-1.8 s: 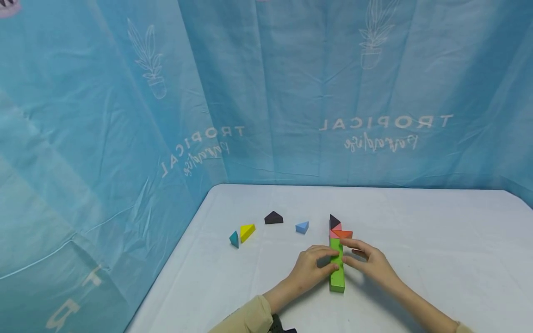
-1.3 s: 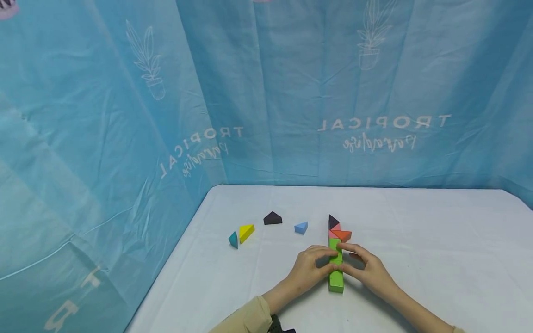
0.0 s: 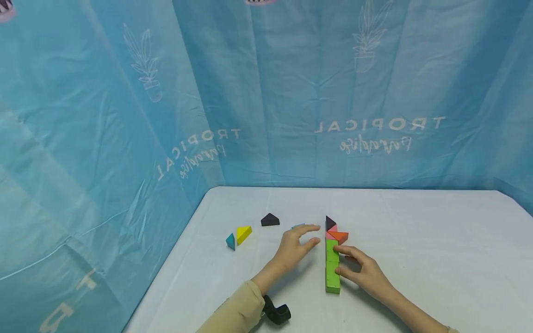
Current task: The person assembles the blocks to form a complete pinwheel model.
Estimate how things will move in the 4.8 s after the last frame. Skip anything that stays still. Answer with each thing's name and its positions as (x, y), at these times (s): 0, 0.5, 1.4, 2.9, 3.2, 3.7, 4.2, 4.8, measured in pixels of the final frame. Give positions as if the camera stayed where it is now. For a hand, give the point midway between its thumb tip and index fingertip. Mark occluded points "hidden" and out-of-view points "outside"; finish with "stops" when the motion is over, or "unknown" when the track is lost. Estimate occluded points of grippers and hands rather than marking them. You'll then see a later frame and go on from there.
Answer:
light blue triangular block: (298, 228) (298, 228) (299, 228) (306, 230) (306, 231) (306, 231) (307, 232) (315, 228)
left hand: (314, 232) (295, 220) (298, 225) (302, 224) (301, 225) (301, 227) (299, 227) (308, 223)

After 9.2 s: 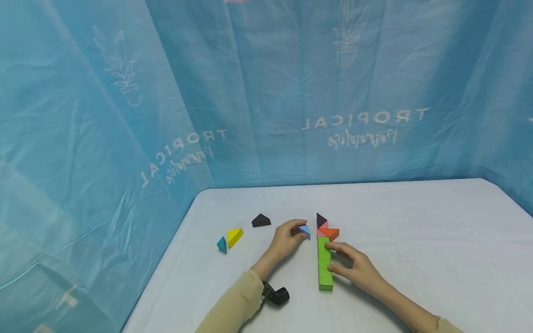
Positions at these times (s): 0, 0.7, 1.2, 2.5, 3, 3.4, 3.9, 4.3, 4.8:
light blue triangular block: (305, 230) (312, 224) stops
left hand: (300, 228) (307, 221) (304, 220) (290, 208) (259, 208) (257, 213) (259, 216) (258, 216) (257, 210)

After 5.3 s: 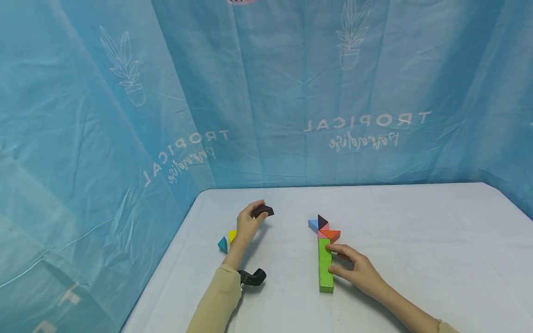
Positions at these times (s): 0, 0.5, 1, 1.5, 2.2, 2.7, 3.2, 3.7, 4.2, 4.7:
dark brown triangular block: (263, 211) (275, 211) (290, 212) (296, 218) (302, 223) (305, 226) stops
left hand: (260, 206) (272, 207) (286, 208) (295, 214) (300, 220) (303, 222) (305, 223) (305, 223) (301, 219) (271, 211)

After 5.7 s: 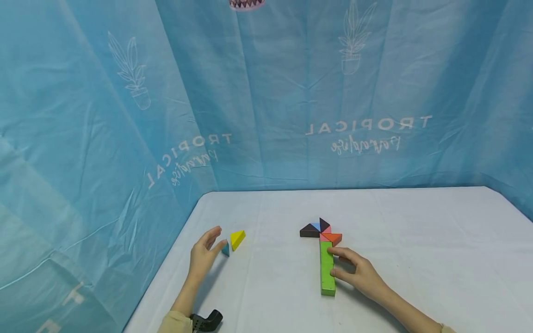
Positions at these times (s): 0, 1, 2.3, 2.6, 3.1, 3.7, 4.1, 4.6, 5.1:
teal triangular block: (226, 249) (225, 245) (224, 228) (237, 223) (276, 213) (302, 219) (306, 229) (310, 239) (311, 241)
left hand: (218, 233) (223, 244) (221, 228) (235, 223) (274, 214) (299, 219) (304, 229) (306, 238) (308, 241)

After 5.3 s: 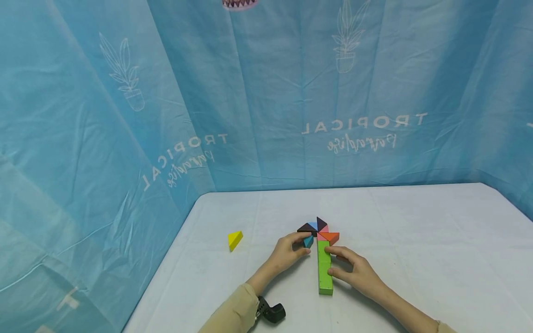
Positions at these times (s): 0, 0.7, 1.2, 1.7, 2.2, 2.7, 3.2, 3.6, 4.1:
left hand: (305, 241) (305, 241) (302, 238) (303, 237) (304, 234) (306, 233) (307, 233) (304, 229) (253, 224)

